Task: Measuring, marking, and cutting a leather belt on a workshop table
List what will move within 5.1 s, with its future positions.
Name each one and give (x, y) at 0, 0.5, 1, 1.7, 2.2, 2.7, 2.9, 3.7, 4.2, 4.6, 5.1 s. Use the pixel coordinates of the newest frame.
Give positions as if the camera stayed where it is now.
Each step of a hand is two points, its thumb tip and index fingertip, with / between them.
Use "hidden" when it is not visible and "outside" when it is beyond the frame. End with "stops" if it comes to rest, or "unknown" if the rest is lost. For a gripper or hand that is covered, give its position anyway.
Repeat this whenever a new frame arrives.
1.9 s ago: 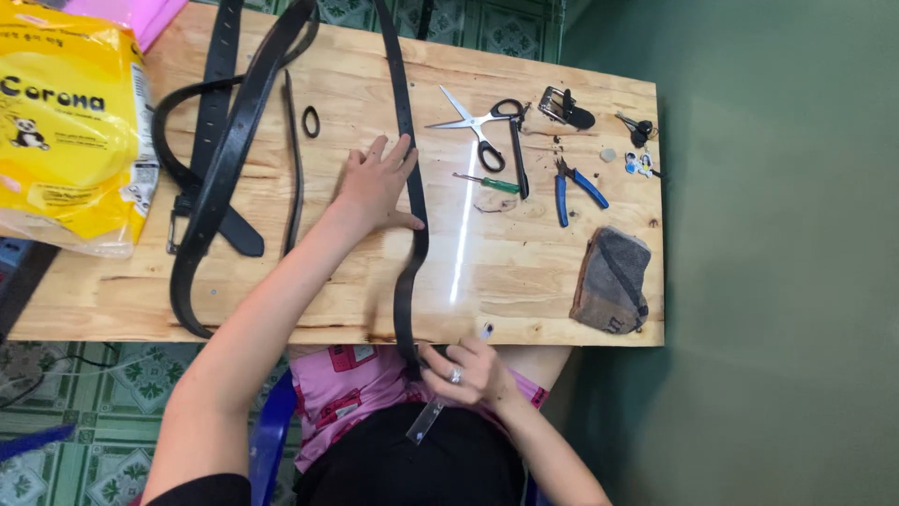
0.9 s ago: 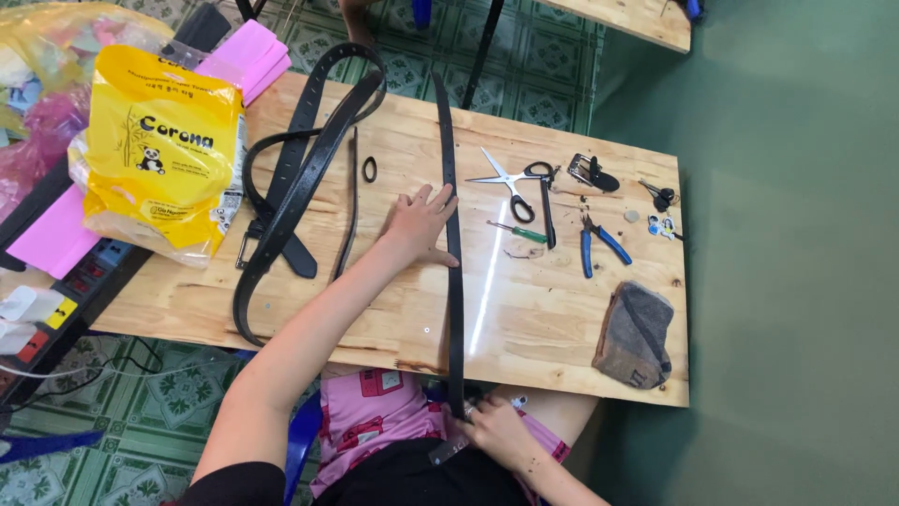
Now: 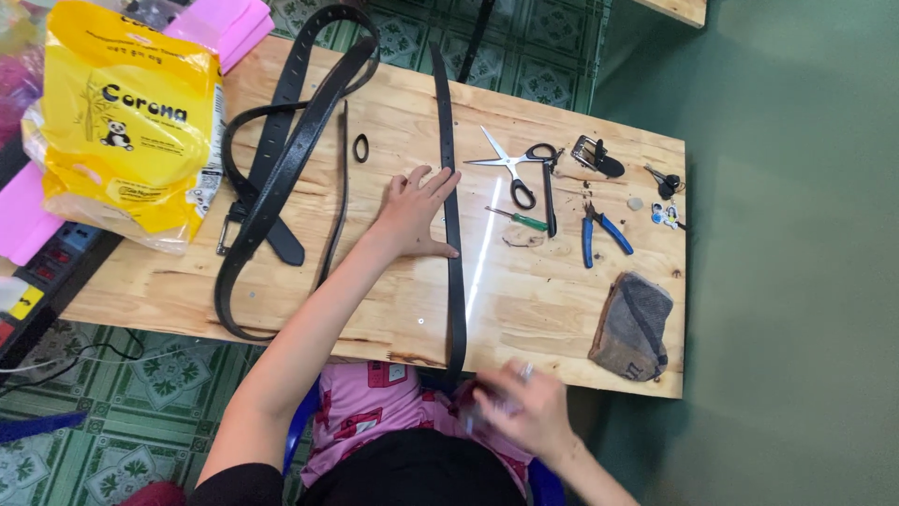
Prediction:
narrow black leather belt strap without buckle: (454, 236) (455, 213) (453, 192) (455, 178) (455, 183) (455, 194) stops
small clear plastic ruler: (494, 398) (473, 205) (440, 222) (447, 210) (446, 211) (445, 217) stops
left hand: (457, 260)/(459, 175) (449, 210)/(450, 143) (450, 199)/(456, 166) (455, 204)/(448, 167) (428, 209)/(447, 176) (450, 224)/(447, 181) (454, 225)/(449, 181) (446, 234)/(450, 177) (440, 246)/(448, 179) (446, 242)/(449, 180) (446, 241)/(448, 182)
right hand: (477, 393)/(478, 376) (484, 235)/(475, 215) (455, 206)/(460, 195) (458, 203)/(457, 199) (459, 204)/(460, 200) (459, 208)/(456, 201) (461, 206)/(455, 198) (457, 245)/(455, 222) (454, 259)/(457, 224) stops

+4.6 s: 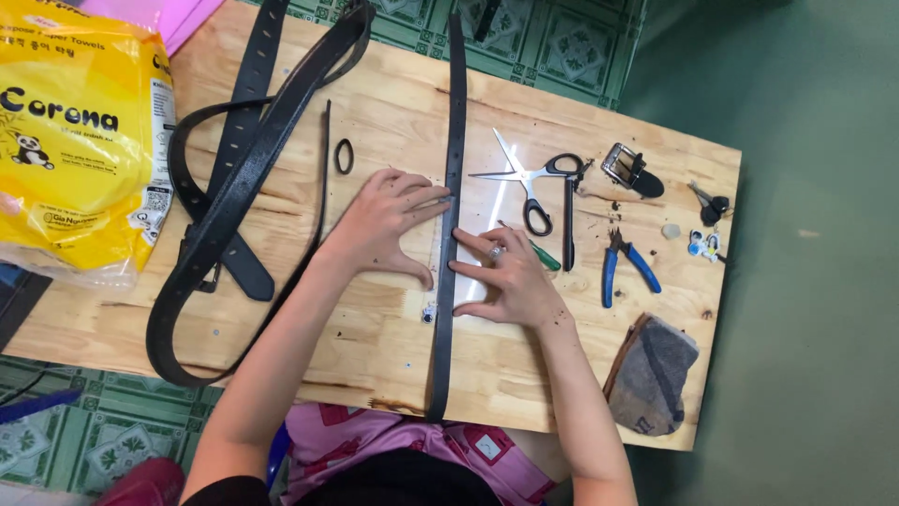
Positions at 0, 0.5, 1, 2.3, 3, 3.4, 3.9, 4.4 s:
small clear plastic ruler: (434, 263) (436, 259) (435, 257) (444, 248) stops
left hand: (438, 292)/(446, 212) (438, 290)/(445, 212) (429, 308)/(452, 208) (447, 259)/(446, 183) (447, 259)/(452, 191) (447, 262)/(453, 191) (443, 264)/(453, 193) (445, 272)/(453, 193)

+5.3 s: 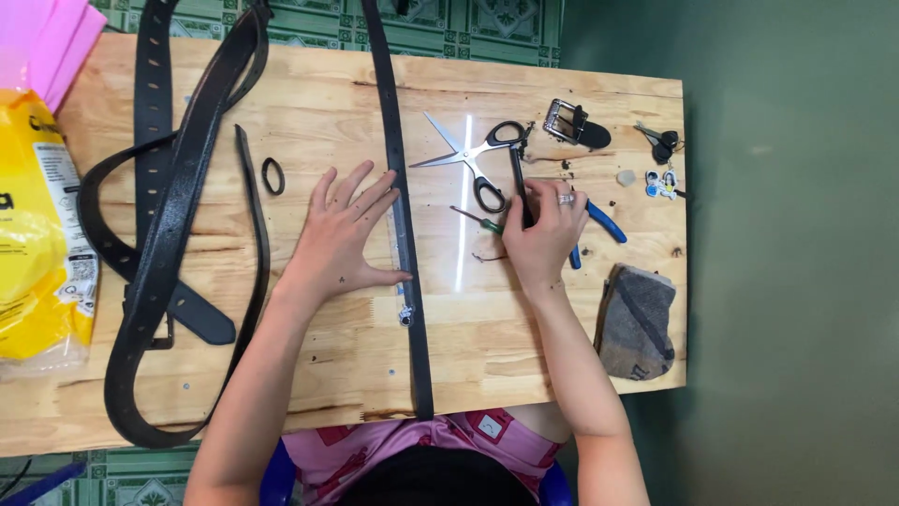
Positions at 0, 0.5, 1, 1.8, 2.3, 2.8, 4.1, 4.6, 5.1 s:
narrow black leather belt strap without buckle: (405, 225) (405, 229) (403, 228) (399, 221) (397, 213) (398, 214) (399, 219) (398, 222) (398, 259)
small clear plastic ruler: (400, 256) (401, 261) (399, 261) (395, 254) (392, 247) (393, 248) (393, 256) (393, 260) (384, 283)
black pen: (521, 190) (519, 184) (538, 196) (506, 215) (464, 211) (451, 203) (444, 199) (421, 215) (444, 223)
left hand: (410, 282)/(399, 194) (406, 284)/(399, 197) (408, 285)/(397, 197) (405, 278)/(394, 192) (401, 271)/(392, 188) (405, 272)/(394, 188) (407, 278)/(394, 193) (406, 281)/(393, 195) (392, 300)/(391, 223)
right hand: (517, 196)/(525, 185) (523, 201)/(523, 184) (536, 194)/(537, 186) (483, 215)/(490, 208) (460, 202)/(460, 198) (461, 197)/(429, 192) (422, 203)/(422, 201) (397, 215)/(399, 214) (421, 226)/(418, 227)

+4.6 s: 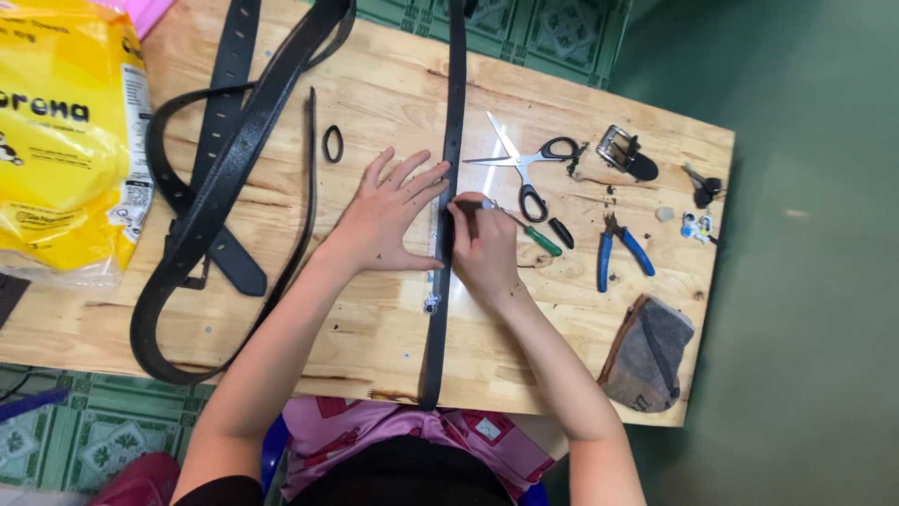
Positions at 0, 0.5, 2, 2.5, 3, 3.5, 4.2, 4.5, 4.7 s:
narrow black leather belt strap without buckle: (448, 211) (440, 246) (445, 191) (444, 189) (441, 191) (443, 191) (444, 199) stops
small clear plastic ruler: (435, 246) (422, 266) (425, 226) (422, 226) (421, 229) (422, 229) (424, 237) stops
black pen: (473, 208) (496, 220) (491, 221) (488, 220) (476, 212) (571, 246) (581, 242) (543, 271) (491, 255)
left hand: (443, 269)/(448, 184) (426, 285)/(441, 210) (439, 244)/(446, 172) (439, 245)/(443, 168) (437, 246)/(439, 169) (438, 247)/(443, 174) stops
right hand: (450, 204)/(452, 203) (474, 218)/(471, 218) (458, 208)/(460, 202) (458, 206)/(458, 200) (446, 202)/(446, 199) (561, 216)/(558, 213) (560, 216)/(566, 210) (527, 235)/(534, 219) (464, 231)/(472, 226)

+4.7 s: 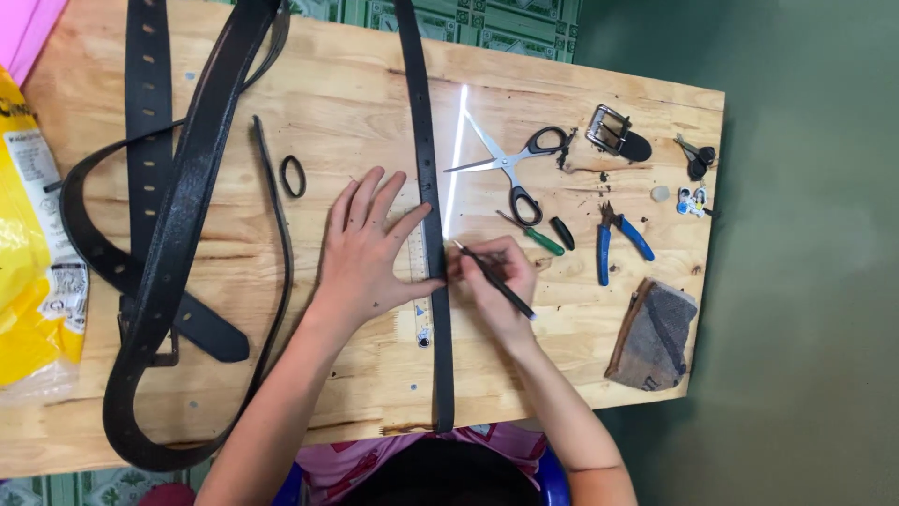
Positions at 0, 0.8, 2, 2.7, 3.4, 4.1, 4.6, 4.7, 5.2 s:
narrow black leather belt strap without buckle: (434, 229) (429, 224) (429, 225) (431, 226) (432, 231) (436, 244) (445, 269) (447, 273) (450, 276)
small clear plastic ruler: (420, 274) (420, 272) (421, 273) (422, 274) (423, 278) (425, 290) (430, 305) stops
black pen: (494, 280) (468, 278) (469, 278) (470, 279) (470, 281) (485, 294) (570, 264) stops
left hand: (439, 283)/(427, 206) (431, 282)/(425, 211) (430, 281)/(425, 210) (431, 282)/(426, 211) (432, 283)/(426, 212) (445, 296)/(428, 217) (451, 306)/(437, 213) (452, 306)/(439, 217) (450, 305)/(443, 222)
right hand: (462, 256)/(470, 250) (443, 245)/(448, 248) (446, 244)/(449, 247) (445, 247)/(448, 250) (447, 247)/(451, 250) (460, 256)/(466, 259) (550, 246)/(570, 223) (556, 248)/(569, 226) (563, 246)/(576, 225)

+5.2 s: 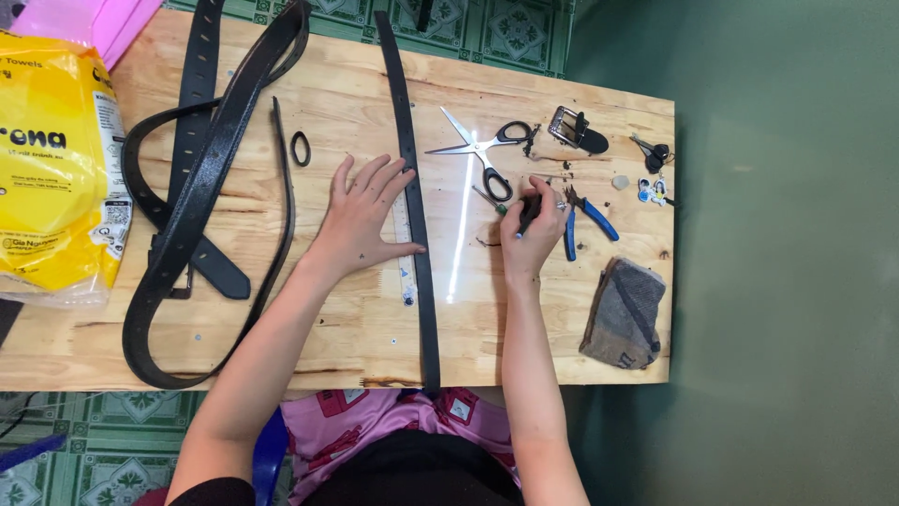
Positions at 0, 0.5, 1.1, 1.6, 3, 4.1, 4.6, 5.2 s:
narrow black leather belt strap without buckle: (416, 211) (415, 199) (415, 199) (415, 199) (415, 209) (403, 185) (413, 215) (416, 217)
small clear plastic ruler: (405, 245) (403, 252) (403, 252) (403, 252) (403, 252) hidden hidden (614, 215)
black pen: (528, 215) (494, 235) (491, 229) (488, 219) (539, 177) (540, 188) stops
black pen cap: (528, 204) (419, 237) (420, 208) (420, 209) hidden hidden hidden hidden
left hand: (422, 251)/(414, 173) (425, 250)/(432, 238) (420, 218)/(427, 206) (420, 216)/(430, 205) (435, 255)/(429, 249) (435, 268)/(440, 266) (443, 287)/(444, 287) (433, 264)/(435, 248)
right hand: (521, 204)/(529, 182) (464, 206)/(479, 182) (475, 209)/(472, 193) (462, 203)/(456, 207) (523, 188)/(543, 173) (363, 249)/(379, 221) (353, 232)/(355, 202) (618, 231)/(617, 232)

